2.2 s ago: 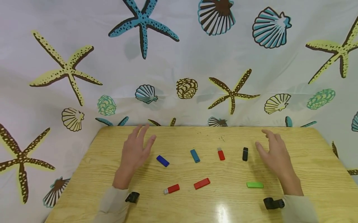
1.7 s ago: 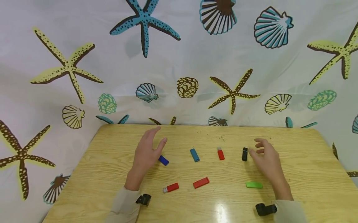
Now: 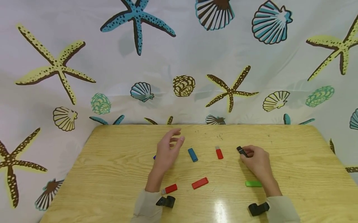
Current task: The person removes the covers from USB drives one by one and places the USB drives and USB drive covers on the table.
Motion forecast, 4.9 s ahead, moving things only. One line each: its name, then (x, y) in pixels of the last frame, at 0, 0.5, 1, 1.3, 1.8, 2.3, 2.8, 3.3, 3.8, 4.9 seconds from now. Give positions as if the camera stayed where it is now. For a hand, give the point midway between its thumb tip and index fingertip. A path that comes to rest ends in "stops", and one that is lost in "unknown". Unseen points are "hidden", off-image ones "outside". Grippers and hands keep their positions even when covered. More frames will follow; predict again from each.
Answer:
black USB drive: (243, 154) (241, 151) (231, 147) (223, 148) (216, 151) (211, 153) (210, 153) (209, 150) stops
black USB cap: (239, 149) (236, 145) (226, 142) (216, 144) (208, 148) (204, 151) (202, 152) (200, 150) stops
left hand: (174, 131) (180, 134) (186, 138) (190, 140) (195, 144) (193, 148) (193, 148) (191, 147) stops
right hand: (227, 148) (223, 145) (215, 143) (209, 145) (202, 148) (198, 151) stops

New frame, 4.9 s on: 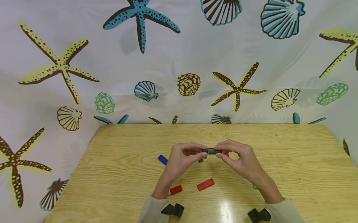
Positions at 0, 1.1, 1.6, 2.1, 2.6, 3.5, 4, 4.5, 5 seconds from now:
black USB drive: (214, 151) (223, 145) (223, 145) (223, 137) (222, 131) (219, 130) (217, 132) stops
black USB cap: (205, 151) (191, 145) (191, 145) (191, 138) (195, 132) (199, 130) (201, 131) stops
left hand: (195, 147) (181, 142) (182, 141) (182, 135) (186, 129) (189, 127) stops
right hand: (202, 149) (213, 143) (212, 142) (212, 135) (211, 129) stops

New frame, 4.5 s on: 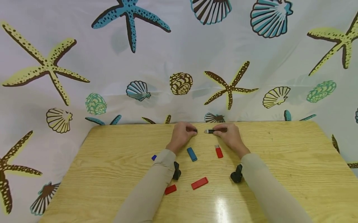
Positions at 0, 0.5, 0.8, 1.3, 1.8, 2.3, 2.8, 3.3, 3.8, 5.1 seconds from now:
teal USB drive: (192, 156) (192, 156) (192, 156) (192, 156) (192, 156) (195, 157) (198, 154) (200, 155) (202, 157) (207, 159)
teal USB cap: (190, 149) (190, 149) (190, 149) (190, 149) (189, 150) (188, 154) (190, 153) (192, 155) (194, 157) (198, 158)
left hand: (186, 129) (184, 128) (181, 130) (179, 138) (179, 146) (180, 151) (182, 150) (184, 152) (186, 152) (189, 154)
right hand: (201, 129) (202, 127) (203, 127) (203, 130) (202, 135) (198, 141) (195, 144) (193, 149) (192, 153) (196, 155)

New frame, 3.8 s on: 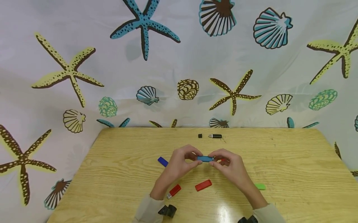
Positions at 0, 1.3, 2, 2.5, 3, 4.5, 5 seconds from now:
teal USB drive: (206, 159) (211, 160) (212, 161) (216, 157) (225, 154) (222, 143) (220, 140)
teal USB cap: (199, 159) (203, 160) (203, 160) (197, 156) (192, 154) (199, 143) (200, 141)
left hand: (191, 154) (194, 155) (194, 156) (188, 153) (183, 150) (189, 140) (190, 138)
right hand: (197, 155) (201, 156) (202, 157) (208, 155) (215, 151) (212, 140) (210, 137)

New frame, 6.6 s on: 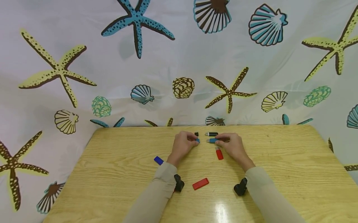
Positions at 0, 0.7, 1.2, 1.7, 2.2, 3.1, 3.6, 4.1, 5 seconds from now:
red USB drive: (219, 155) (219, 155) (219, 155) (219, 155) (219, 154) (215, 158) (212, 161) stops
clear USB cap: (218, 148) (218, 148) (218, 148) (218, 148) (217, 149) (208, 156) (205, 159) (204, 160) (203, 162)
left hand: (187, 137) (187, 138) (186, 138) (186, 139) (187, 144) (193, 149) (194, 154) (194, 154) (193, 157)
right hand: (202, 137) (202, 137) (204, 137) (205, 140) (204, 146) (201, 153) (199, 156) stops

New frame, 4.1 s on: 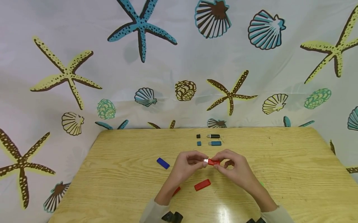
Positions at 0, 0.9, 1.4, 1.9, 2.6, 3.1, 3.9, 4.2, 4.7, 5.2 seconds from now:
red USB drive: (213, 162) (212, 164) (213, 163) (213, 164) (213, 165) (214, 165) (227, 157) (225, 155) (222, 152) (219, 149)
clear USB cap: (206, 161) (205, 163) (206, 163) (205, 163) (206, 164) (206, 165) (193, 155) (193, 155) (195, 153) (199, 150)
left hand: (196, 155) (195, 158) (196, 158) (196, 159) (195, 159) (196, 159) (184, 151) (185, 150) (186, 148) (190, 145)
right hand: (200, 158) (201, 159) (202, 160) (203, 161) (204, 161) (205, 161) (217, 154) (215, 152) (211, 148) (209, 146)

